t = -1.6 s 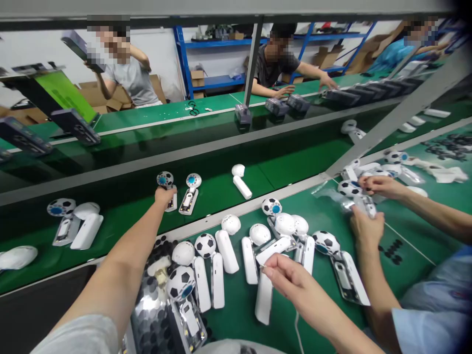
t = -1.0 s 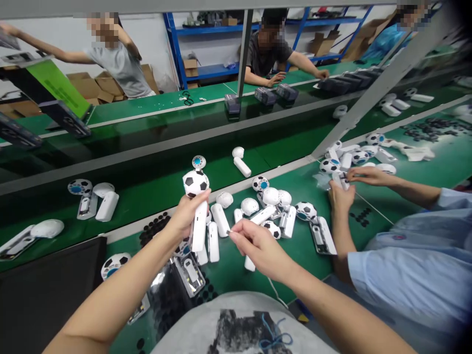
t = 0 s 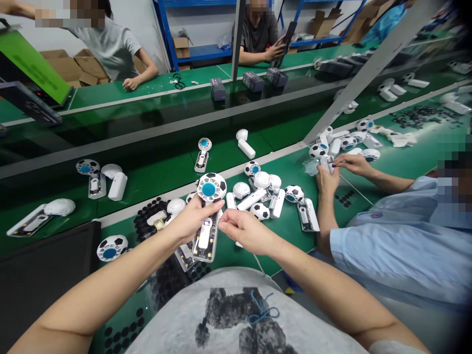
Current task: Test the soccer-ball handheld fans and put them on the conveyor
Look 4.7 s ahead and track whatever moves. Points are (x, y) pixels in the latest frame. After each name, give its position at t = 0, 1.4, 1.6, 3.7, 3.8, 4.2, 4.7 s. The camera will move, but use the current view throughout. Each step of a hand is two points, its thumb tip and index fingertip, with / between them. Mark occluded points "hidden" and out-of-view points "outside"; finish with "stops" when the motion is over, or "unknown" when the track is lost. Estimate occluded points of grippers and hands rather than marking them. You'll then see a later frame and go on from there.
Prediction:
white charging cable: (257, 261) (252, 228) (257, 234) (258, 237) (255, 237) (252, 227) (258, 231)
soccer-ball handheld fan: (208, 214) (202, 146) stops
white handheld fan: (116, 181) (146, 169) (150, 166) hidden (165, 163) (228, 144) (228, 144)
soccer-ball handheld fan: (93, 178) (93, 178) (93, 178) (93, 178) (93, 178) (158, 152) (157, 154)
left hand: (225, 202)/(225, 195) (148, 166)/(149, 169) (155, 161)/(156, 164) unknown
right hand: (221, 224)/(225, 232) (233, 199)/(240, 210) (239, 202)/(243, 213) (232, 203)/(237, 211) (231, 203)/(236, 212) (233, 199)/(239, 209) (239, 200)/(244, 211)

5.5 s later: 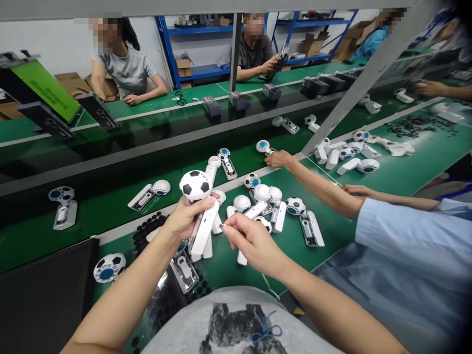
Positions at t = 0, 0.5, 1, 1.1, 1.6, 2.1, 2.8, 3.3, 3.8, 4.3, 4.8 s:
white charging cable: (265, 281) (268, 282) (264, 267) (270, 259) (268, 249) (263, 252) (267, 353) outside (250, 338) (220, 275) (234, 304)
soccer-ball handheld fan: (199, 208) (209, 218) (203, 199) (188, 187) (208, 169) stops
white handheld fan: (149, 194) (149, 194) (149, 194) (149, 194) (169, 174) (176, 169) hidden hidden hidden hidden hidden
left hand: (215, 201)/(215, 195) (230, 212)/(223, 205) (218, 198)/(211, 191) (207, 185)/(200, 181) (196, 173)/(185, 159) (186, 171)/(183, 169) (201, 242)/(198, 231) (186, 297)/(190, 256) (144, 236)/(143, 227) (174, 193)/(176, 187) (196, 225)/(200, 214)
right hand: (226, 228)/(227, 236) (225, 231)/(229, 240) (232, 225)/(236, 232) (239, 219)/(244, 226) (248, 215)/(253, 226) (242, 216)/(244, 226) (205, 285)/(211, 293) (179, 344)/(198, 353) (196, 286)/(217, 288) (201, 229)/(206, 240) (205, 249)/(206, 259)

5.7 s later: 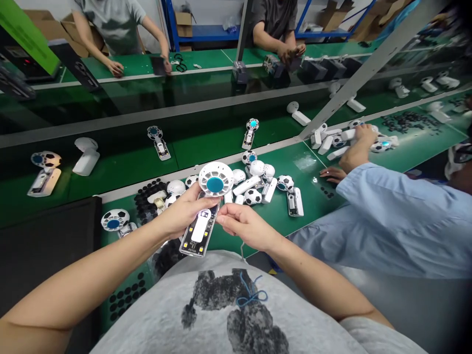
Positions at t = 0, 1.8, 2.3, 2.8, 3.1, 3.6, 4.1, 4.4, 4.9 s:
white charging cable: (242, 248) hidden (234, 196) (237, 202) (239, 208) (239, 230) (246, 218) (243, 207) (243, 197)
soccer-ball handheld fan: (159, 143) (159, 143) (159, 143) (199, 117) (200, 156) (205, 184) (180, 151) (192, 139) (236, 131)
white handheld fan with lit handle: (86, 156) (86, 156) (86, 156) (86, 156) (86, 156) (86, 156) (86, 156) (86, 156) (175, 123)

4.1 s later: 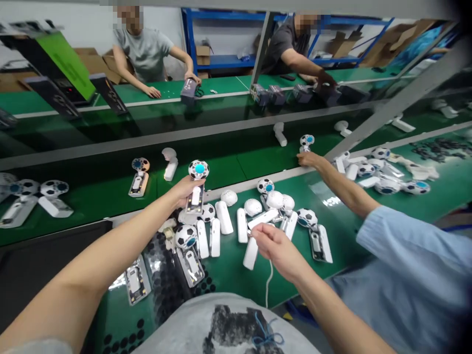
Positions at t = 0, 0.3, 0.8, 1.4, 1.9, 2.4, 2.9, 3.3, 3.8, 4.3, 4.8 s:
white charging cable: (270, 275) (266, 259) (263, 242) (259, 270) (266, 293) (270, 301) (265, 299) (265, 288) (264, 272) (278, 242) (272, 232)
soccer-ball handheld fan: (196, 185) (208, 167) (253, 159) (253, 159) (253, 159) (253, 159) (253, 159) (253, 159) (253, 159) hidden hidden
white handheld fan with lit handle: (170, 163) (170, 163) (192, 155) (227, 196) (243, 248) (248, 263) (241, 258) (244, 238) (234, 219) (244, 176) (248, 156)
soccer-ball handheld fan: (139, 176) (139, 176) (139, 176) (139, 176) (139, 176) (139, 176) (139, 176) (139, 176) (139, 176) (139, 176) (208, 161)
left hand: (209, 181)/(205, 180) (206, 161)/(204, 162) (196, 155)/(195, 157) (236, 197)/(234, 197) (244, 219)/(241, 210) (235, 237)/(236, 214) (238, 237)/(236, 217) (233, 222)/(235, 210) (237, 219)/(237, 212) unknown
right hand: (250, 231)/(253, 239) (251, 222)/(253, 233) (252, 212)/(253, 223) (235, 223)/(234, 228) (239, 242)/(240, 249) (242, 249)/(245, 257) (237, 254)/(240, 261) (238, 244)/(242, 251) (235, 236)/(239, 243) (268, 209)/(270, 220) (261, 203)/(259, 211)

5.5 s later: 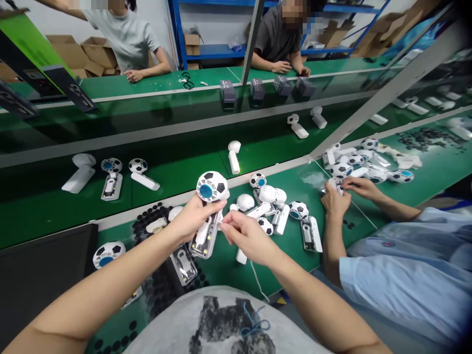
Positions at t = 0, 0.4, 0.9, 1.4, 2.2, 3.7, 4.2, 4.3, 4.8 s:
white charging cable: (255, 274) (247, 282) (253, 257) (246, 246) (244, 283) (250, 258) (249, 237) (248, 238) (246, 274)
soccer-ball handheld fan: (209, 211) (200, 239) (186, 164) (230, 147) stops
soccer-ball handheld fan: (142, 174) (142, 174) (142, 174) (162, 162) (196, 220) (187, 168) (231, 156) stops
soccer-ball handheld fan: (111, 178) (111, 178) (111, 178) (111, 178) (111, 178) (111, 178) (176, 158) (175, 158) (190, 201)
left hand: (227, 202)/(225, 198) (227, 221)/(226, 213) (200, 164)/(195, 163) (168, 163)/(169, 165) (211, 209)/(213, 202) (195, 168)/(193, 167) (186, 161)/(172, 154) (186, 161)/(177, 156) (210, 190)/(208, 194)
right hand: (221, 224)/(224, 231) (215, 237)/(219, 243) (233, 220)/(238, 230) (229, 212)/(232, 221) (218, 228)/(218, 234) (230, 215)/(235, 222) (234, 205)/(238, 216) (232, 205)/(236, 215) (217, 221)/(217, 228)

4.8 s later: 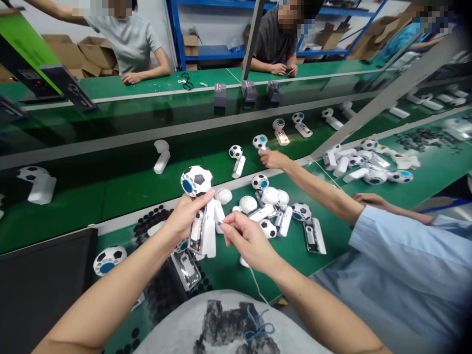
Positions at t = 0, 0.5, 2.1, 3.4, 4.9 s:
white charging cable: (255, 281) (262, 305) (263, 234) (254, 326) (225, 219)
soccer-ball handheld fan: (198, 206) (213, 247) (225, 160) stops
white handheld fan: (161, 155) (161, 155) (188, 146) (194, 250) (181, 165)
left hand: (216, 193)/(213, 197) (232, 224)/(230, 211) (194, 146)/(192, 146) (216, 233)/(218, 220) unknown
right hand: (223, 225)/(223, 232) (224, 247)/(228, 256) (246, 209)/(250, 221) (214, 257)/(217, 266) (224, 216)/(231, 228)

